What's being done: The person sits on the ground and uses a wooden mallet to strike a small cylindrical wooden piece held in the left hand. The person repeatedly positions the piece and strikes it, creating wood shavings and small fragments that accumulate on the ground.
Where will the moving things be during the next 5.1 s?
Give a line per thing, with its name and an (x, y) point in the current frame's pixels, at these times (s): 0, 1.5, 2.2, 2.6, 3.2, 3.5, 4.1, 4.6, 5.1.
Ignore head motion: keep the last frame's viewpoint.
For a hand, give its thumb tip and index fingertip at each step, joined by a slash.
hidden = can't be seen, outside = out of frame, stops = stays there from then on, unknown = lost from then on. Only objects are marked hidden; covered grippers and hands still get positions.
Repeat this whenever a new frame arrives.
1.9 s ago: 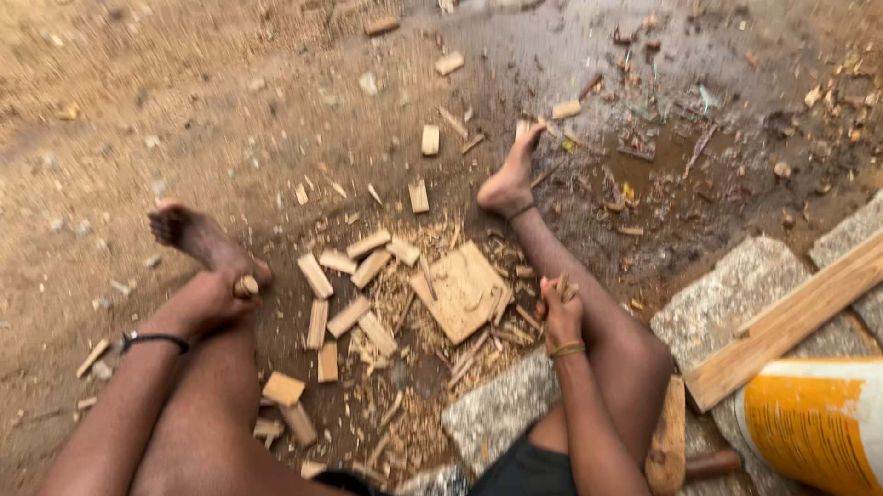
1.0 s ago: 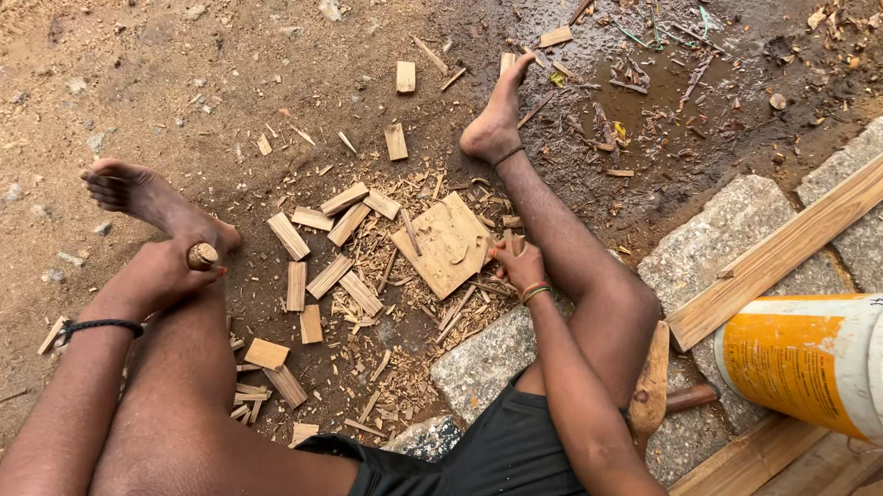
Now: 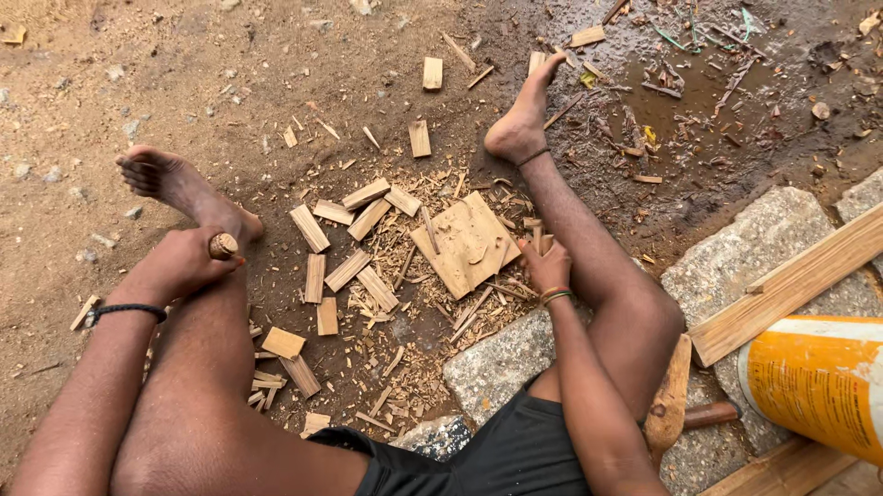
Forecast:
wooden-handled chisel: (222, 247) (234, 250) (238, 244) (238, 249) (241, 247) (263, 235) (236, 254) (229, 259) (236, 261)
bunch of split wooden sticks: (537, 240) (472, 238) (469, 285) (424, 328) (444, 325) (369, 357) (310, 377) hidden hidden
left hand: (239, 265)/(224, 252) (241, 265)/(237, 256) (252, 257)/(245, 257) (252, 263)/(243, 257) (256, 265)/(244, 250) (259, 252)/(275, 222) (247, 263)/(244, 259) (240, 275)/(231, 264) (248, 274)/(240, 265)
right hand: (521, 242)/(532, 246) (460, 238)/(462, 233) (447, 287)/(452, 281) (418, 314)/(411, 308) (425, 302)/(431, 307) (360, 334)/(362, 330) (317, 378)/(325, 350) (342, 287)/(359, 274) (315, 303)/(343, 273)

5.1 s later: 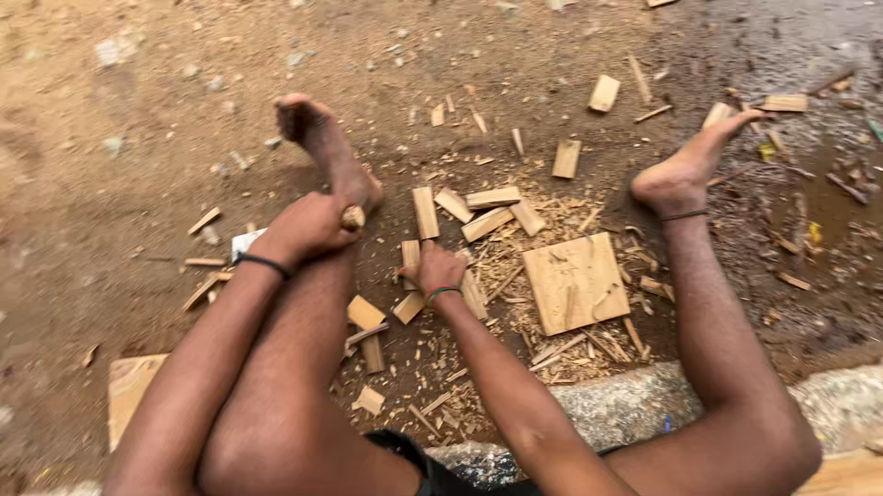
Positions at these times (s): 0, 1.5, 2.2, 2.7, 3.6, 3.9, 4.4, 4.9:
wooden-handled chisel: (352, 218) (340, 206) (341, 208) (343, 202) (516, 299) (479, 291) (447, 264) (420, 251)
small wooden block with a dark edge: (493, 197) (493, 197) (483, 202) (532, 243) (569, 277) (565, 278) (562, 279) (583, 305)
small rectangular wooden block: (472, 293) (435, 320) (408, 344) (408, 344) hidden hidden hidden hidden
small rectangular wooden block: (411, 260) (436, 246) stops
left hand: (359, 235)/(353, 222) (352, 225)/(339, 214) (352, 224)/(342, 219) (348, 226)/(344, 202) (510, 315)/(506, 294) (472, 307)/(474, 290) (441, 278)/(448, 260) (424, 268)/(419, 250)
right hand: (398, 273)/(432, 253) (417, 321)/(417, 302) (497, 215)/(500, 195) (542, 246)/(542, 237) (571, 280)/(574, 267) (572, 282)/(567, 271) (566, 286)/(559, 270) (620, 304)/(634, 285)

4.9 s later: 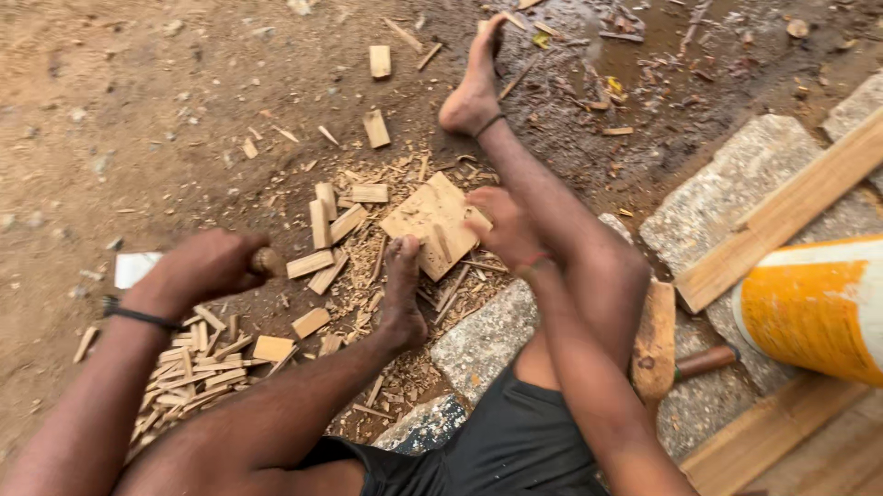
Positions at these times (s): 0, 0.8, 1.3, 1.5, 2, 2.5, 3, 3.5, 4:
wooden-handled chisel: (265, 262) (481, 178) (469, 205) (484, 222) (462, 203) (454, 204) (445, 205) (437, 206) (429, 206)
wooden mallet: (653, 350) (652, 359) (660, 362) (658, 363) (782, 358) (835, 288) (470, 224) (478, 233) (558, 220)
left hand: (275, 274)/(266, 261) (509, 191)/(501, 170) (498, 211)/(483, 205) (503, 234)/(494, 217) (487, 214)/(473, 204) (483, 215)/(468, 206) (471, 226)/(465, 193) (465, 237)/(456, 214) (461, 214)/(451, 207)
right hand: (470, 229)/(472, 208) (622, 399)/(668, 388) (618, 397)/(635, 375) (627, 396)/(634, 374) (696, 392)/(765, 386) (735, 279)/(840, 280) (541, 258)/(551, 186) (544, 264)/(539, 210) (572, 288)/(626, 229)

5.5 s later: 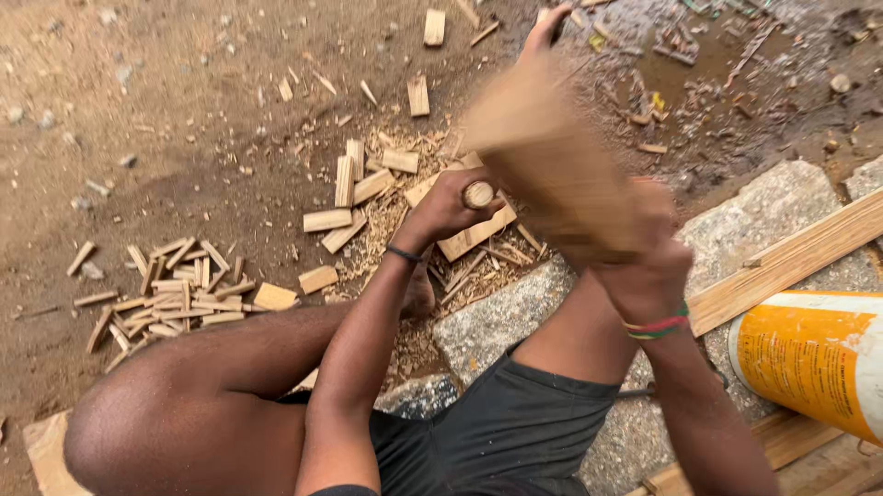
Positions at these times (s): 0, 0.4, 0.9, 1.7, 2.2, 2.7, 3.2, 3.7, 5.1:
wooden-handled chisel: (477, 196) (464, 203) (454, 173) hidden hidden (388, 169) (374, 152) (323, 153) (435, 189)
wooden mallet: (563, 172) (537, 213) (640, 190) (497, 191) (492, 204) (553, 248) (499, 285) stops
small wooden block with a dark edge: hidden hidden hidden hidden hidden (447, 188) (447, 188) (442, 198) (448, 209)
left hand: (500, 209)/(492, 192) (486, 215)/(480, 200) (483, 188)/(472, 179) (450, 208)/(442, 181) (451, 200)/(447, 169) (419, 172)/(409, 172) (408, 146)/(395, 149) (355, 137)/(345, 143) (455, 213)/(446, 185)
right hand: (577, 239)/(620, 209) (553, 268)/(604, 210) (586, 264)/(652, 224) (550, 235)/(566, 172) (545, 241)/(559, 174) (588, 296)/(611, 236) (508, 233)/(512, 236) (442, 207)/(448, 194) (448, 224)/(444, 200)

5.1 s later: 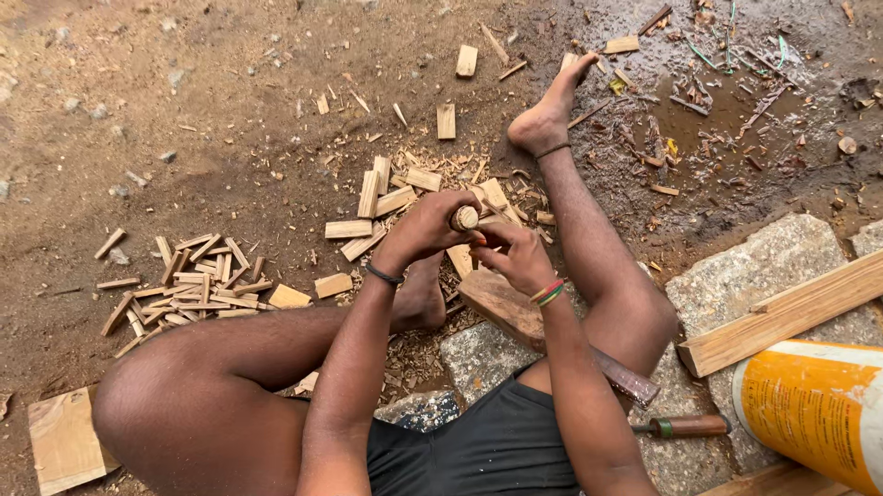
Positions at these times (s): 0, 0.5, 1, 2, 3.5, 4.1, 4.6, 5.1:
wooden-handled chisel: (465, 218) (419, 189) (418, 194) (437, 184) (471, 187) (470, 187) (494, 186) (487, 195)
wooden mallet: (513, 314) (513, 314) (513, 314) (513, 314) (545, 303) (599, 293) (797, 245) (836, 230)
small wooden block with a dark edge: (477, 237) (459, 219) (456, 225) hidden hidden hidden hidden hidden
left hand: (482, 242)/(476, 215) (452, 202)/(438, 181) (447, 203)/(427, 189) (476, 185)/(463, 181) (500, 200)/(488, 194) (502, 205)/(486, 199) (519, 200)/(504, 191) (517, 207)/(502, 198)
right hand: (475, 252)/(472, 229) (454, 227)/(455, 213) (452, 229)/(450, 217) (524, 214)/(523, 210) (580, 364)/(591, 293) (576, 367)/(643, 314) (646, 296)/(680, 286) (694, 235)/(799, 226)

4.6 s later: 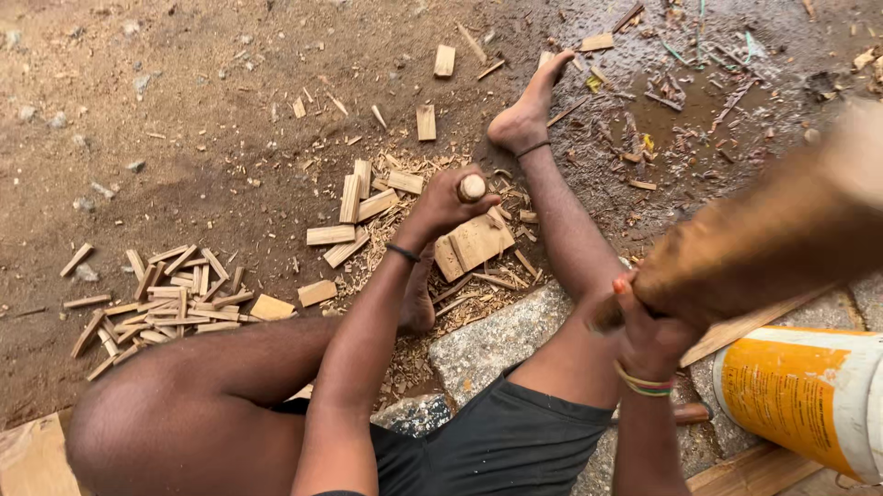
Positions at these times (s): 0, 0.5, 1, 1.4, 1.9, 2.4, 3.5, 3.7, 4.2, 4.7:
wooden-handled chisel: (472, 187) (465, 196) (460, 203) (455, 209) (450, 215) (423, 225) (443, 187) (459, 188) (279, 151) (214, 220)
wooden mallet: (759, 234) (794, 220) (515, 186) (507, 185) (519, 179) (517, 247) (632, 356) (632, 370) (640, 412) hidden
left hand: (497, 200)/(482, 192) (495, 207)/(480, 199) (482, 208)/(468, 191) (482, 218)/(468, 202) (470, 230)/(463, 195) (441, 231)/(440, 226) (488, 192)/(468, 189) (497, 196)/(475, 185) (348, 172)/(352, 159) (248, 235)/(239, 211)
right hand: (622, 289)/(654, 278) (665, 228)/(760, 217) (552, 232)/(593, 170) (550, 245)/(593, 185) (537, 242)/(600, 180) (560, 297)/(567, 231) (607, 403)/(657, 380) (608, 405)/(652, 384) (528, 287)/(539, 272) (457, 270)/(464, 260)

